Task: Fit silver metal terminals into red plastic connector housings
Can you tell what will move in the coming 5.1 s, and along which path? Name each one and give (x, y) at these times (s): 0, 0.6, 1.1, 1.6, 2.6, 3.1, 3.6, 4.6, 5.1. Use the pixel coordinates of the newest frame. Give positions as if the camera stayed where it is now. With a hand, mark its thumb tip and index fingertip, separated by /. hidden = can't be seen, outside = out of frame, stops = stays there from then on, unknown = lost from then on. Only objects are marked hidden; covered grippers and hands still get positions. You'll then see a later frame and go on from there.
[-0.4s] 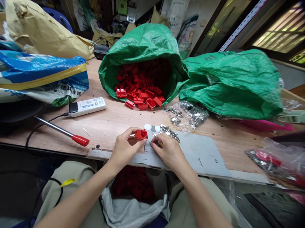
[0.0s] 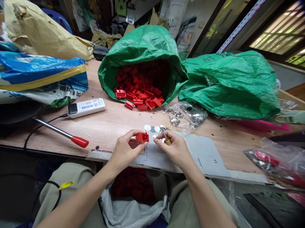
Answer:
red plastic connector housing: (142, 137) (145, 139) (146, 143) (147, 145) (148, 148) (148, 151) stops
small yellow-handled screwdriver: (168, 141) (166, 141) (165, 142) (169, 142) (166, 143) (172, 150) (166, 155) stops
left hand: (147, 143)/(145, 135) (149, 145)/(148, 138) (150, 149)/(151, 140) (150, 151)/(150, 143) (152, 154)/(150, 146) (149, 155)/(152, 148) (150, 155)/(153, 147) (152, 154)/(155, 149) (150, 155)/(153, 148)
right hand: (156, 139)/(157, 140) (153, 139)/(152, 139) (150, 141)/(155, 135) (154, 142)/(154, 140) (152, 147)/(151, 143) (160, 149)/(158, 145) (163, 155)/(157, 155) (159, 153)/(159, 158) (159, 154)/(159, 158)

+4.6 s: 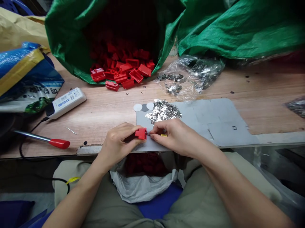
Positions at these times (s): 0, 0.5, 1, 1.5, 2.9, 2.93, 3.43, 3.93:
red plastic connector housing: (141, 134) (140, 134) (141, 134) (128, 126) hidden hidden hidden hidden
red plastic connector housing: (112, 85) (112, 85) (112, 85) (112, 85) (112, 85) (112, 85) (115, 86) (121, 102)
small yellow-handled screwdriver: (162, 135) (159, 135) (156, 134) (156, 117) (184, 96) (186, 95) (214, 78) (190, 100)
left hand: (144, 138)/(146, 132) (141, 139)/(144, 131) (142, 138)/(146, 132) (129, 128)/(125, 118) (144, 176)/(141, 169) (144, 174)/(142, 170) (110, 96)/(113, 79) (117, 103)/(113, 96)
right hand: (153, 135)/(153, 140) (152, 136)/(153, 140) (150, 136)/(153, 140) (150, 122)/(145, 120) (180, 95)/(168, 82) (182, 94)/(170, 82) (203, 82)/(191, 74) (177, 95)/(174, 96)

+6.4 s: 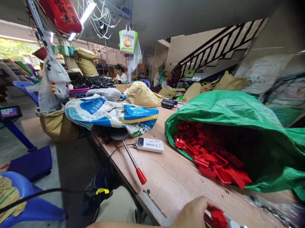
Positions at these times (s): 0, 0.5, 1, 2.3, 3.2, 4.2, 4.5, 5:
red plastic connector housing: (219, 219) (221, 220) (224, 221) outside outside outside outside outside

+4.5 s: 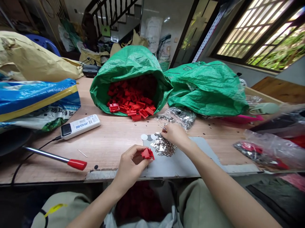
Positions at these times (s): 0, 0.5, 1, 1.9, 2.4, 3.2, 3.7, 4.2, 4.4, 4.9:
red plastic connector housing: (148, 154) (147, 153) (151, 159) (151, 163) (150, 161) (152, 164) stops
small yellow-handled screwdriver: (166, 130) (163, 130) (169, 153) (166, 159) (167, 159) (165, 161) (163, 160) (165, 160) (168, 160) (167, 166)
left hand: (153, 160)/(150, 152) (152, 159)/(148, 150) (154, 164)/(154, 157) (155, 168)/(151, 163) (154, 168)/(150, 162) (154, 168)/(153, 162) (154, 168)/(153, 163) (155, 169)/(153, 163) (154, 168)/(154, 161) (154, 167)/(155, 159)
right hand: (165, 133)/(164, 134) (164, 133)/(162, 132) (158, 156)/(162, 160) (157, 158)/(160, 167) (156, 162)/(156, 164) (159, 162)/(159, 165) (158, 163)/(159, 166) (155, 161)/(158, 165) (160, 161)/(159, 159) (164, 166)/(160, 168)

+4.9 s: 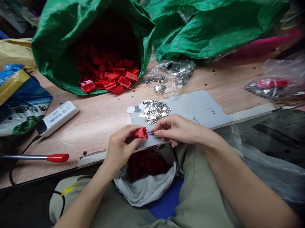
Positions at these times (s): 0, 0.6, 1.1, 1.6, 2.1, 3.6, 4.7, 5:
red plastic connector housing: hidden hidden hidden hidden hidden hidden (94, 91) (121, 115)
small yellow-handled screwdriver: (158, 133) (161, 132) (157, 133) (157, 132) (157, 130) (169, 121) (181, 99) (196, 87)
left hand: (143, 138)/(144, 129) (144, 136)/(147, 129) (145, 137)/(146, 128) (145, 137)/(146, 128) (144, 135)/(142, 123) (153, 171)/(147, 158) (102, 92)/(92, 87) (120, 113)/(121, 111)
right hand: (154, 134)/(152, 136) (154, 135)/(154, 138) (153, 136)/(153, 138) (152, 134)/(152, 136) (152, 134)/(152, 135) (159, 121)/(151, 108) (172, 101)/(170, 94) (179, 83)/(178, 87)

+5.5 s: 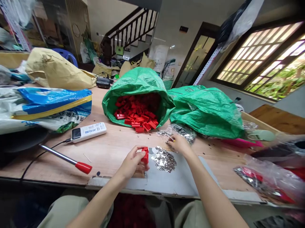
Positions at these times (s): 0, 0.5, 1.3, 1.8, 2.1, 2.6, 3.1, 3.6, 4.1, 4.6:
red plastic connector housing: (144, 155) (143, 156) (145, 157) (145, 159) (145, 159) (144, 157) (141, 153) (147, 159) (149, 160) (144, 163)
small yellow-handled screwdriver: (172, 139) (175, 138) (168, 135) outside (298, 160) (171, 137) (165, 148) (160, 153) (160, 154) (161, 159)
left hand: (147, 151)/(146, 149) (146, 150)/(145, 149) (148, 154)/(146, 150) (149, 158)/(145, 152) (150, 157)/(145, 152) (147, 154)/(145, 150) (142, 148)/(143, 147) (146, 153)/(149, 154) (148, 152)/(149, 152) (147, 154)/(148, 155)
right hand: (170, 142)/(170, 143) (170, 137)/(170, 138) (165, 135)/(166, 138) (293, 162)/(296, 164) (283, 153)/(281, 158) (165, 140)/(167, 142) (155, 144)/(155, 146) (150, 148)/(153, 156) (150, 148)/(152, 152) (150, 156)/(151, 165)

